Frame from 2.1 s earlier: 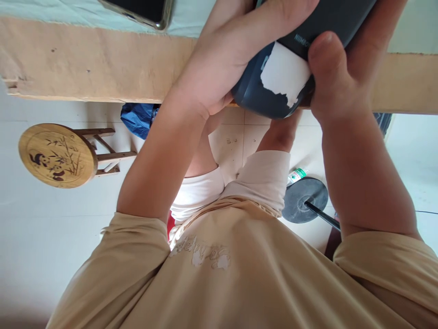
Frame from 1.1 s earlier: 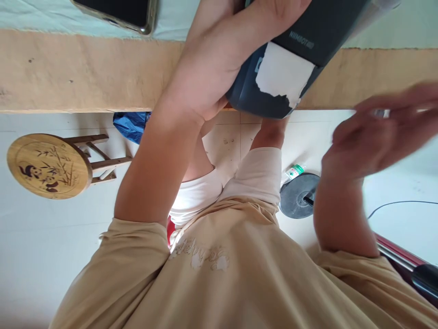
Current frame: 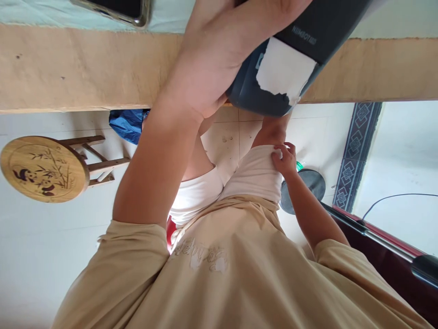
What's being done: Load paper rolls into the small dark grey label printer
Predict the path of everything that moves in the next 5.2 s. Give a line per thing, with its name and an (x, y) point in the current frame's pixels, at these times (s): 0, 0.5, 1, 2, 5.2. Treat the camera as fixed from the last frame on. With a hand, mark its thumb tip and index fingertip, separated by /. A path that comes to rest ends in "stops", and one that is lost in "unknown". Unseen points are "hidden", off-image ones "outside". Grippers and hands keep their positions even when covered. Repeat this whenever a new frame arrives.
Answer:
dark grey label printer: (294, 44) (294, 42) (293, 41) (314, 1) outside
left hand: (163, 131)/(217, 87) outside outside outside outside
right hand: (273, 151)/(278, 144) (271, 156)/(276, 149) (261, 182)/(258, 172) (358, 152)/(344, 152) outside

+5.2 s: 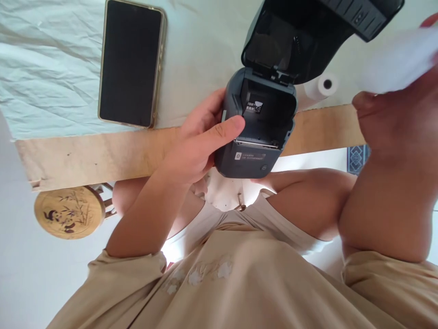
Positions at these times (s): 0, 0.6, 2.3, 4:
thin white paper roll: (400, 62) (379, 68) stops
thick white paper roll: (321, 89) (321, 89) (269, 111) hidden
right hand: (403, 66)/(398, 43) (349, 93)/(412, 29) (283, 115)/(274, 116) (281, 131)/(290, 67)

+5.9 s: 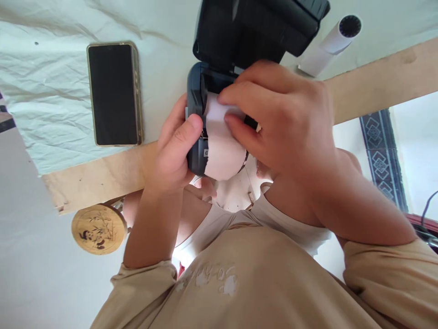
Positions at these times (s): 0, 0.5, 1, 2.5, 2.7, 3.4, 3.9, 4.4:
thin white paper roll: (333, 43) (333, 43) (333, 43) (230, 99) (223, 101) (220, 122) hidden hidden
thick white paper roll: (223, 111) (261, 96) (301, 79) hidden hidden (285, 80) stops
left hand: (198, 106)/(221, 106) (192, 108)/(211, 103) (180, 104)/(215, 97) (206, 126)/(208, 99) (199, 120)/(204, 97) (217, 145)/(203, 94) (216, 149)/(197, 87) (206, 142)/(196, 89)

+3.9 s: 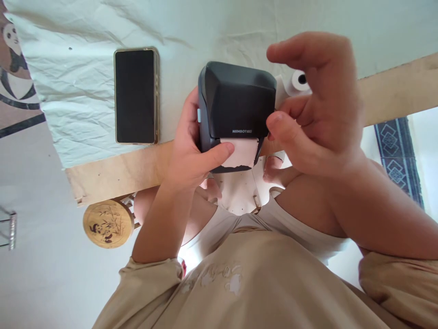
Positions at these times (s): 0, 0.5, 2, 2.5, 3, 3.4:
left hand: (232, 150)/(217, 90) (223, 143)/(217, 91) unknown
right hand: (274, 117)/(269, 65) (246, 148)/(244, 74) unknown

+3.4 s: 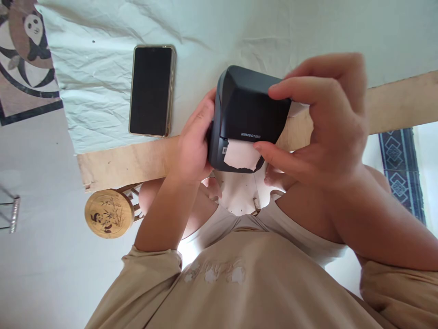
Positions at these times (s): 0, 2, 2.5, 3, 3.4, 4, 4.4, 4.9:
thick white paper roll: (312, 88) (312, 88) (304, 84) (277, 95) (254, 104) (246, 123) (253, 130) hidden
left hand: (211, 92)/(232, 100) (223, 106)/(233, 93) (219, 109)/(234, 94) (224, 108)/(236, 96) (221, 116)/(232, 91) (242, 136)/(225, 82) (246, 153)/(236, 77) (247, 159)/(221, 69)
right hand: (260, 142)/(270, 93) (364, 79)/(405, 22) (295, 106)/(310, 52) unknown

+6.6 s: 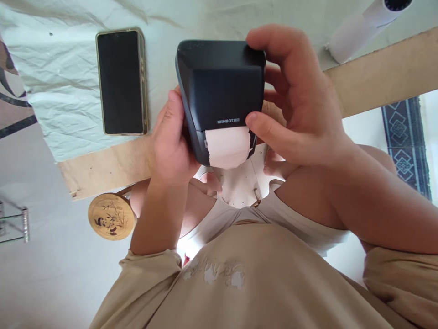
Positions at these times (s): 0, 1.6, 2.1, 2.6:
dark grey label printer: (222, 99) (224, 105) (229, 113) (218, 106)
thick white paper roll: hidden (230, 104) (239, 114) (349, 41)
left hand: (168, 83)/(205, 92) (191, 88)/(224, 81) (196, 98)/(228, 87) (178, 79)/(212, 86)
right hand: (253, 123)/(242, 50) (259, 85)/(242, 65) (247, 128)/(246, 105) (329, 53)/(324, 18)

